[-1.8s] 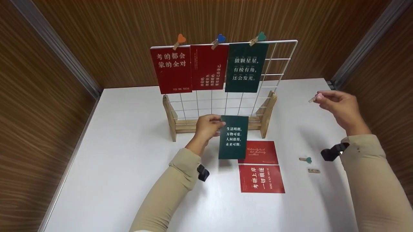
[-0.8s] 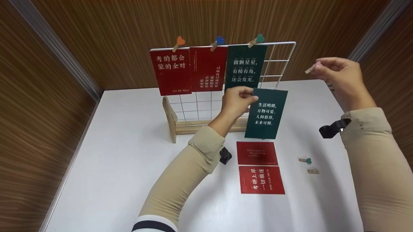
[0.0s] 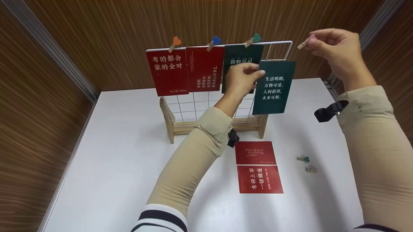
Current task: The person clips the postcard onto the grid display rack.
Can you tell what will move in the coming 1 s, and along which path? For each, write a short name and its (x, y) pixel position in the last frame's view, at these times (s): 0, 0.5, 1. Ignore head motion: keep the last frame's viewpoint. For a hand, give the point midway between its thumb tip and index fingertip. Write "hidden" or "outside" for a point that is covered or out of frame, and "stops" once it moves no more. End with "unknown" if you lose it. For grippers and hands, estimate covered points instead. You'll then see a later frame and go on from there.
dark green postcard with four lines of Chinese text: (274, 88) (279, 79) (280, 73)
wooden clip with pink heart: (307, 42) (297, 31) (283, 32)
left hand: (265, 68) (268, 59) (270, 53)
right hand: (313, 39) (303, 27) (289, 28)

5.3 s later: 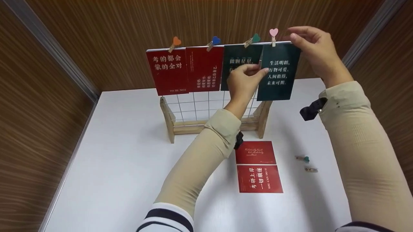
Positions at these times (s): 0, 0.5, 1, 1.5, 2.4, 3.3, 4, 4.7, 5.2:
left hand: (266, 66) (267, 77) (263, 95) (258, 111) (244, 135) (241, 140) (242, 141) (243, 144) (242, 145)
right hand: (292, 35) (305, 43) (311, 61) (314, 82) (314, 117) (316, 142) (311, 152) (308, 156) (309, 157)

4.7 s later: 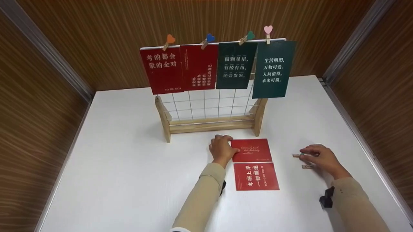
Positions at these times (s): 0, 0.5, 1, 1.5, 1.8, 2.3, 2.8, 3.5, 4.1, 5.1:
red postcard with cursive English text: (251, 151) (251, 151) (251, 151) (250, 151) (250, 151) (250, 150) (248, 147) (239, 142) (231, 138) (213, 137)
wooden clip with green heart: (299, 156) (298, 155) (298, 154) (298, 153) (300, 151) (300, 149) (303, 143) (295, 136) (281, 132) (251, 136)
left hand: (239, 142) (238, 143) (238, 144) (238, 141) (237, 140) (238, 141) (237, 137) (227, 131) (220, 129) (202, 131)
right hand: (303, 153) (305, 154) (306, 155) (305, 152) (306, 151) (306, 147) (308, 140) (301, 134) (287, 128) (256, 132)

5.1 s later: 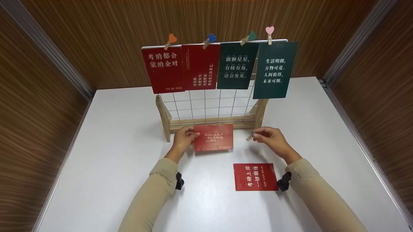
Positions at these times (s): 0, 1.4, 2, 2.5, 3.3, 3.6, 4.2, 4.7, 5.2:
red postcard with cursive English text: (214, 137) (193, 121) (191, 114) (190, 112) stops
wooden clip with green heart: (251, 137) (223, 116) (216, 108) (213, 101) (212, 96) (212, 96) (210, 97) stops
left hand: (203, 130) (180, 116) (177, 110) (176, 107) stops
right hand: (256, 133) (228, 113) (222, 105) (220, 99) (219, 93) (218, 93) (216, 94) stops

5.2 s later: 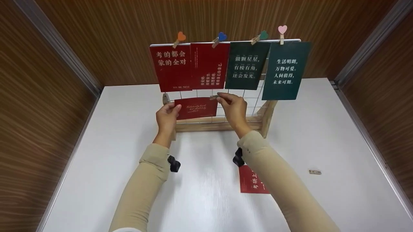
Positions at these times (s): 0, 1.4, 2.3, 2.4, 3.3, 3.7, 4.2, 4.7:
left hand: (182, 103) (188, 115) (214, 134) (218, 137) (244, 157) (249, 166) (249, 171) (249, 172)
right hand: (221, 94) (228, 99) (241, 111) (243, 113) (266, 131) (280, 135) (296, 140) (314, 151)

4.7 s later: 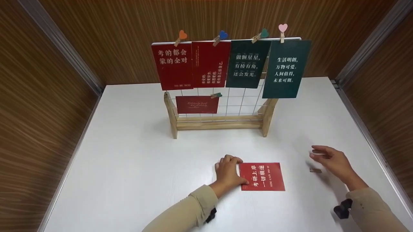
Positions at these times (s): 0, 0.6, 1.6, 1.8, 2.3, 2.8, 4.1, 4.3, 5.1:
red postcard with large white Chinese text: (261, 177) (260, 175) (257, 171) (256, 168) (252, 160) (249, 155) (245, 125) (246, 121) (247, 111)
small wooden clip: (316, 170) (315, 170) (311, 171) (309, 169) (304, 161) (296, 149) (281, 125) (279, 120) (274, 104)
left hand: (249, 170) (248, 169) (246, 164) (244, 161) (240, 158) (236, 153) (231, 125) (231, 121) (233, 110)
right hand: (315, 150) (320, 163) (315, 168) (314, 167) (310, 159) (301, 145) (285, 121) (285, 117) (282, 101)

